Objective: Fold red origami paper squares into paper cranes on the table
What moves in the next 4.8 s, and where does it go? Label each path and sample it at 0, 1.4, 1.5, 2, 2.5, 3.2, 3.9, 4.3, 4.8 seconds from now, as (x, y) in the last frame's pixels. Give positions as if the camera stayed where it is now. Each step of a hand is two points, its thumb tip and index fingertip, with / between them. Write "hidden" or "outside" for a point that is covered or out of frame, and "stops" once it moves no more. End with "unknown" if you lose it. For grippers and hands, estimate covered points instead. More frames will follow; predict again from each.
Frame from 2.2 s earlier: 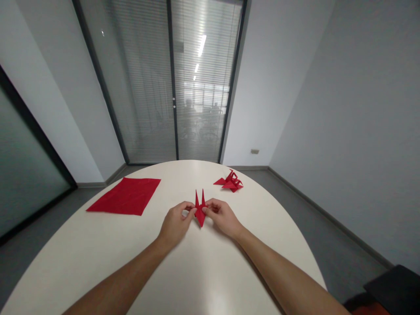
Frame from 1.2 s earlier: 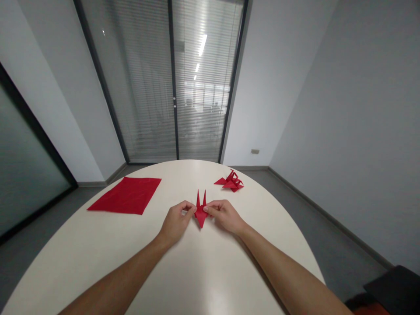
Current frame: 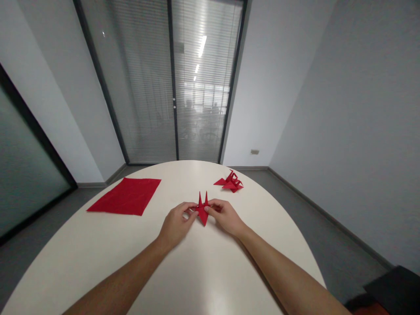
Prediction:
right hand: (204, 208)/(202, 208) (209, 205)/(205, 195) (209, 204)/(205, 197) (212, 202)/(209, 201) (208, 206)/(207, 203) (209, 203)/(207, 201) (208, 204)/(206, 202) (208, 205)/(206, 206) (207, 206)/(207, 198)

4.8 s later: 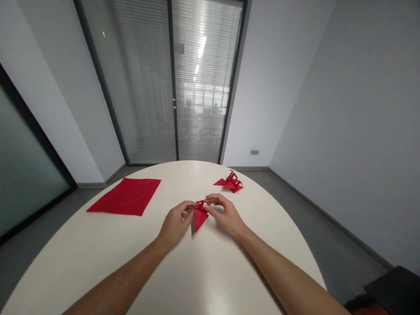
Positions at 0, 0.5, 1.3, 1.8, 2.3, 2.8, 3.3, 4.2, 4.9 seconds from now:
red paper crane: (199, 216) (198, 212) (199, 214) (199, 215) (231, 185) (239, 194) stops
red origami paper square: (127, 197) (127, 197) (127, 197) (127, 197) (127, 197) (127, 197) (127, 197) (122, 195) (188, 212)
left hand: (194, 211)/(198, 206) (192, 207)/(194, 204) (193, 209)/(195, 207) (194, 209)/(196, 210) (194, 209)/(194, 210) (195, 210)/(195, 211) (195, 210)/(196, 212) (165, 200)/(155, 190) (196, 223)/(201, 222)
right hand: (206, 207)/(206, 198) (203, 212)/(202, 208) (204, 212)/(206, 212) (204, 214)/(208, 215) (238, 187)/(240, 191) (245, 195)/(248, 200) (242, 195)/(247, 199) (236, 186)/(246, 183) (203, 227)/(194, 218)

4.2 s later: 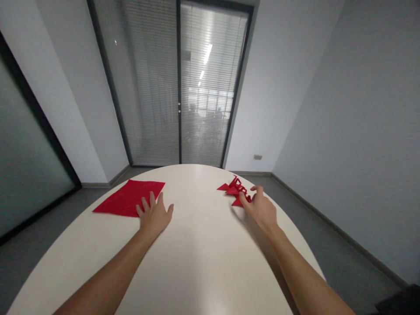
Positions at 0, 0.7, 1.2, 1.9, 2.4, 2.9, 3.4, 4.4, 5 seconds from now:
red origami paper square: (131, 199) (197, 218) (209, 234) (207, 229) (201, 226) (209, 232) (209, 233) (209, 229) (206, 222)
left hand: (171, 204)/(161, 194) (203, 229)/(206, 228) (203, 235)/(206, 216) (204, 228)/(204, 214) (184, 212)/(179, 201) (203, 230)/(202, 213) (204, 228)/(206, 211) (203, 228)/(206, 214) (199, 225)/(202, 210)
right hand: (241, 192)/(252, 190) (209, 233)/(200, 224) (201, 226)/(198, 211) (209, 219)/(208, 204) (203, 231)/(208, 209) (205, 224)/(203, 211) (207, 223)/(207, 207) (205, 230)/(206, 209) (205, 244)/(202, 214)

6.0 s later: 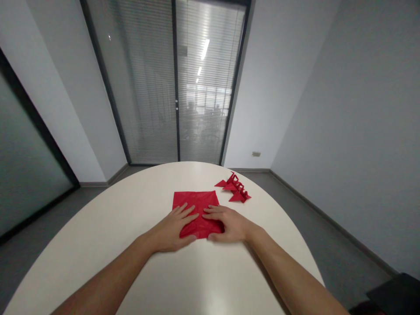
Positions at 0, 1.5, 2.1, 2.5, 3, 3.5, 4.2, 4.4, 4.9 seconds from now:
red origami paper square: (198, 214) (192, 208) (193, 210) (191, 211) (193, 211) (197, 210) (206, 212) (204, 214) (197, 215)
left hand: (196, 239)/(199, 214) (179, 217)/(181, 213) (181, 215)/(181, 211) (177, 213)/(173, 212) (175, 207)/(173, 193) (193, 222)/(192, 202) (201, 223)/(203, 209) (201, 224)/(201, 208) (186, 215)/(182, 201)
right hand: (210, 242)/(202, 216) (212, 208)/(213, 213) (213, 207)/(211, 199) (211, 211)/(213, 191) (213, 209)/(215, 190) (213, 207)/(214, 190) (203, 220)/(198, 205) (202, 221)/(198, 205) (200, 223)/(205, 203)

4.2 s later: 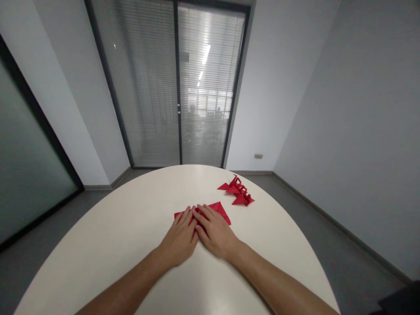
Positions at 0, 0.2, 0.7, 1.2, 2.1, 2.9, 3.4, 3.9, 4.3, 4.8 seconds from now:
red origami paper square: (202, 219) (200, 221) (192, 222) (196, 222) (190, 223) (185, 217) (187, 218) (189, 216) (190, 213) (190, 212)
left hand: (196, 230)/(200, 214) (196, 231)/(197, 214) (181, 221)/(178, 207) (193, 231)/(193, 215) (184, 227)/(190, 222) (180, 240)/(182, 229) (176, 232)/(182, 232) (180, 225)/(185, 222) (180, 218)/(181, 207) (182, 222)/(184, 201)
right hand: (198, 227)/(193, 211) (197, 228)/(194, 211) (195, 230)/(202, 208) (203, 224)/(204, 208) (198, 229)/(195, 219) (198, 233)/(196, 237) (196, 246)/(192, 226) unknown

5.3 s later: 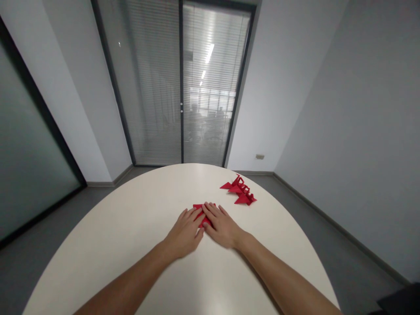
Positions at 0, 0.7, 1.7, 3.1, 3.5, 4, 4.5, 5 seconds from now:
red origami paper square: (204, 215) (208, 217) (207, 213) (209, 206) (209, 205) (209, 200) stops
left hand: (202, 228)/(207, 215) (203, 224)/(208, 211) (200, 218)/(203, 206) (201, 212)/(200, 199) (202, 212)/(201, 197) (199, 204)/(201, 202) (203, 202)/(202, 203) (203, 198)/(200, 200)
right hand: (204, 224)/(202, 205) (205, 225)/(204, 206) (207, 221)/(207, 203) (212, 212)/(214, 194) (217, 201)/(217, 187) (219, 195)/(218, 190) (216, 198)/(217, 190) (213, 206)/(210, 200)

